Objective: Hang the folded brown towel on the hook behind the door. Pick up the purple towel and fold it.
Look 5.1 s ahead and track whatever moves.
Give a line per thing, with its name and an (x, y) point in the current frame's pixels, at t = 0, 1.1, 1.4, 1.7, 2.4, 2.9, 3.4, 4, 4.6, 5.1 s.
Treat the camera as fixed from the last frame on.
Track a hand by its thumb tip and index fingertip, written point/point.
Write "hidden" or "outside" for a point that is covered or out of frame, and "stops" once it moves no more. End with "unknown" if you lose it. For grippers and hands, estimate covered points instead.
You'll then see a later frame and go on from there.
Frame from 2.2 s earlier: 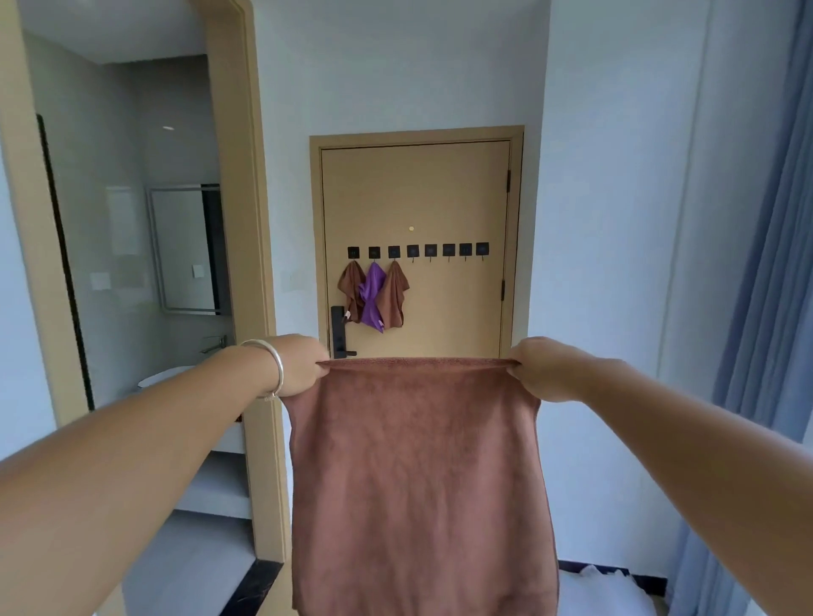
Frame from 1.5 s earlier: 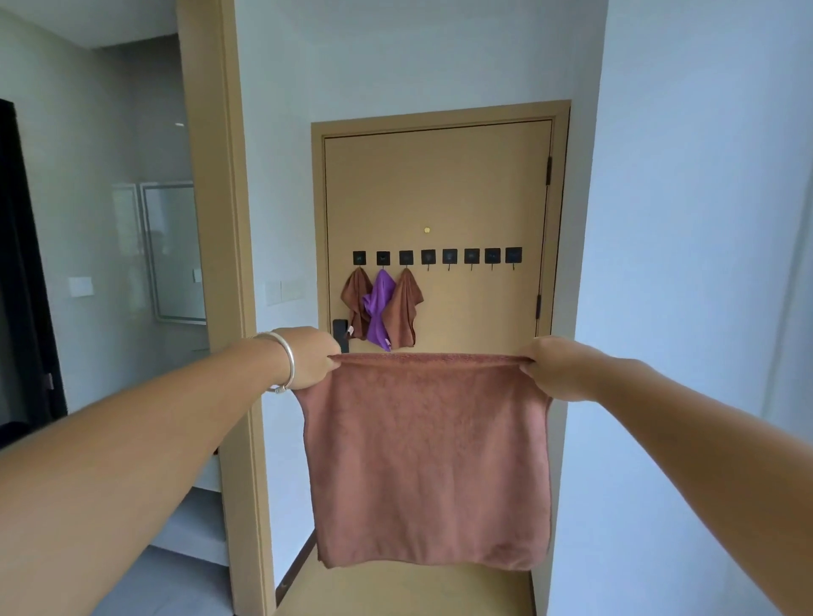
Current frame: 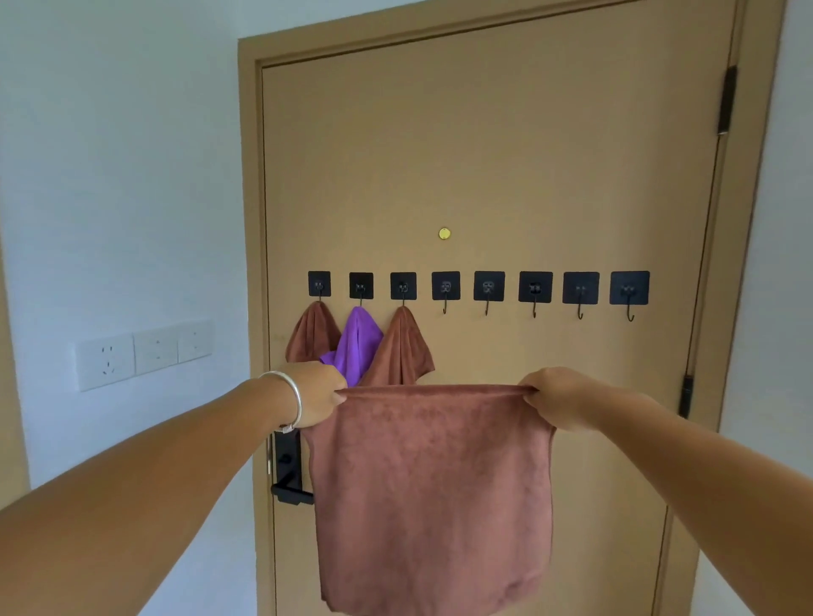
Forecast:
brown towel: (434, 498) (434, 375) (434, 372) (441, 378) (438, 389) (439, 383) (446, 348) hidden hidden hidden
left hand: (339, 391)/(324, 407) (396, 311)/(411, 308) (399, 306)/(407, 302) (393, 305)/(415, 293) (420, 346)/(424, 347) (447, 300)/(445, 302) (566, 353)/(580, 334) (774, 496)/outside unknown
right hand: (528, 387)/(520, 400) (486, 302)/(466, 294) (470, 307)/(456, 297) (487, 305)/(470, 299) (453, 352)/(451, 338) (493, 370)/(487, 371) (645, 396)/(647, 382) outside unknown

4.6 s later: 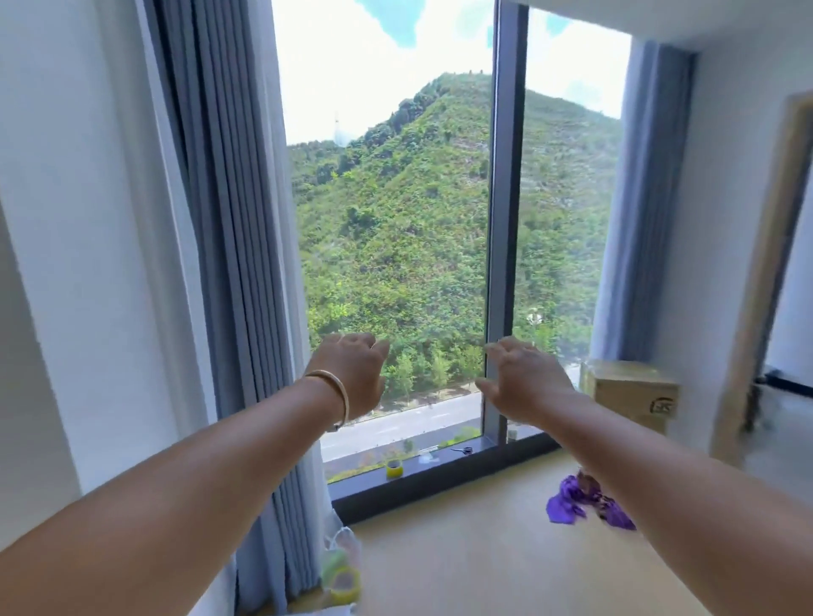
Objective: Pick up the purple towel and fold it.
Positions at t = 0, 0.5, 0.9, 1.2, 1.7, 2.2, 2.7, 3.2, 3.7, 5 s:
left hand: (389, 373)/(388, 339) (636, 373)/(640, 348) outside outside outside outside outside outside outside (718, 330)/(700, 320)
right hand: (471, 375)/(482, 342) (768, 406)/(784, 378) outside outside outside outside outside outside outside (744, 333)/(731, 325)

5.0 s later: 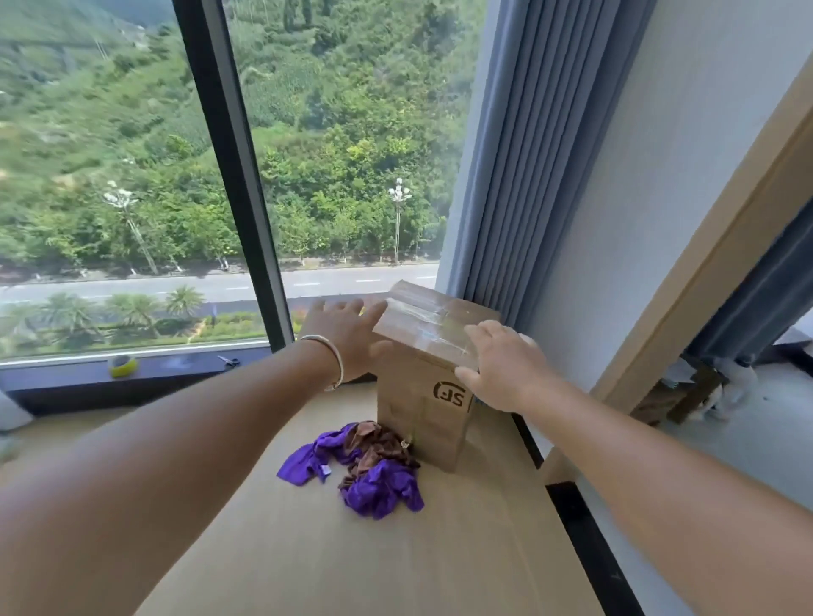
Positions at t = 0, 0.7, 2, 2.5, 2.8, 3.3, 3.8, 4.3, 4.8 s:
purple towel: (381, 488) (381, 488) (385, 502) (373, 508) (340, 520) outside outside stops
left hand: (392, 336)/(386, 293) (343, 416)/(336, 399) (354, 501)/(351, 489) (331, 507)/(332, 507) (276, 530)/(275, 534) outside outside outside outside
right hand: (455, 363)/(466, 323) (396, 416)/(399, 399) (385, 475)/(382, 465) (384, 475)/(385, 474) (349, 467)/(350, 466) (226, 520)/(225, 527) (298, 572)/(288, 576) outside outside

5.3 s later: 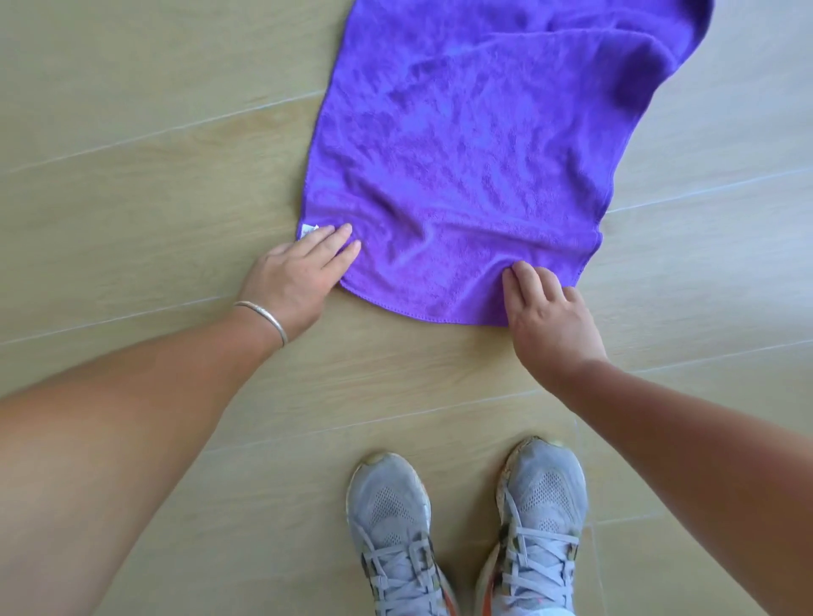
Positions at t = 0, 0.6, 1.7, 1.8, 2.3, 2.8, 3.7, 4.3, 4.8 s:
purple towel: (476, 114) (558, 148) hidden hidden hidden (432, 266) (434, 226) (423, 188) (422, 172)
left hand: (317, 275)/(345, 247) (221, 435)/(318, 366) unknown
right hand: (529, 309)/(518, 271) (766, 452)/(685, 413) unknown

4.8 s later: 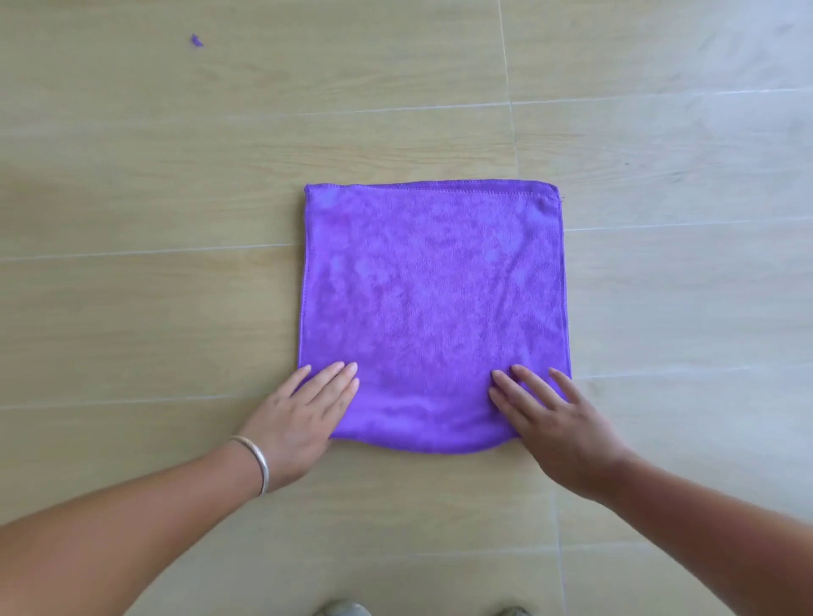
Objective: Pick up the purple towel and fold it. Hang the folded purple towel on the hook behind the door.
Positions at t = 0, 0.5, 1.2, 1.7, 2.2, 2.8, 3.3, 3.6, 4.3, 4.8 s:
purple towel: (434, 315) (426, 338) hidden hidden hidden hidden hidden hidden hidden hidden
left hand: (326, 424)/(348, 379) (213, 413)/(241, 305) unknown
right hand: (531, 429)/(504, 390) (655, 395)/(656, 326) unknown

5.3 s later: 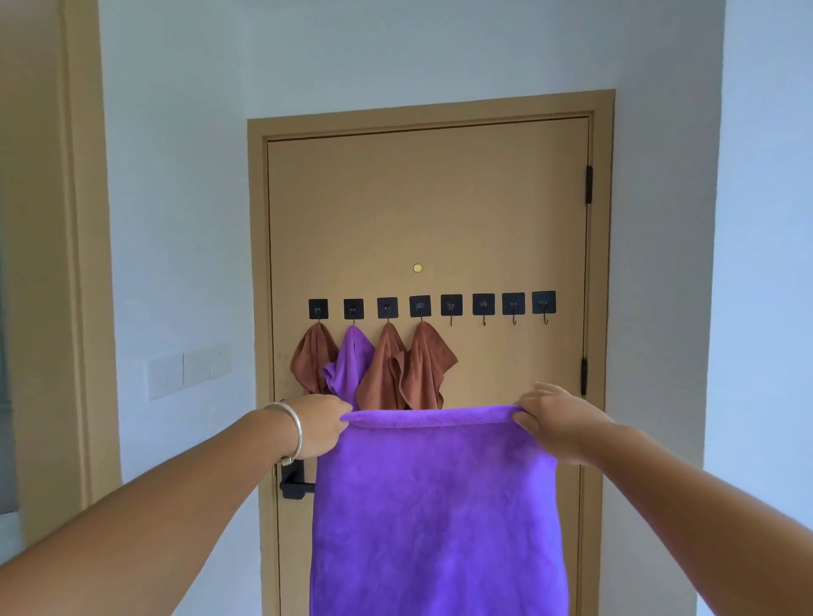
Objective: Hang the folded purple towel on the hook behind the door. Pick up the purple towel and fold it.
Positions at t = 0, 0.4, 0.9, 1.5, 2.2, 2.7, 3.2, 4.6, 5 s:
purple towel: (436, 523) (465, 455) (457, 406) (451, 367) (454, 368) (452, 366) (450, 352) hidden hidden
left hand: (341, 417)/(335, 434) (389, 383)/(384, 395) (406, 352)/(403, 361) (406, 328)/(419, 333) (437, 341)/(439, 340) (434, 348)/(434, 350) (515, 352)/(521, 339) outside unknown
right hand: (515, 408)/(515, 422) (519, 374)/(520, 387) (503, 347)/(508, 360) (490, 318)/(479, 319) (466, 340)/(461, 335) (465, 365)/(470, 363) (540, 358)/(543, 348) outside unknown

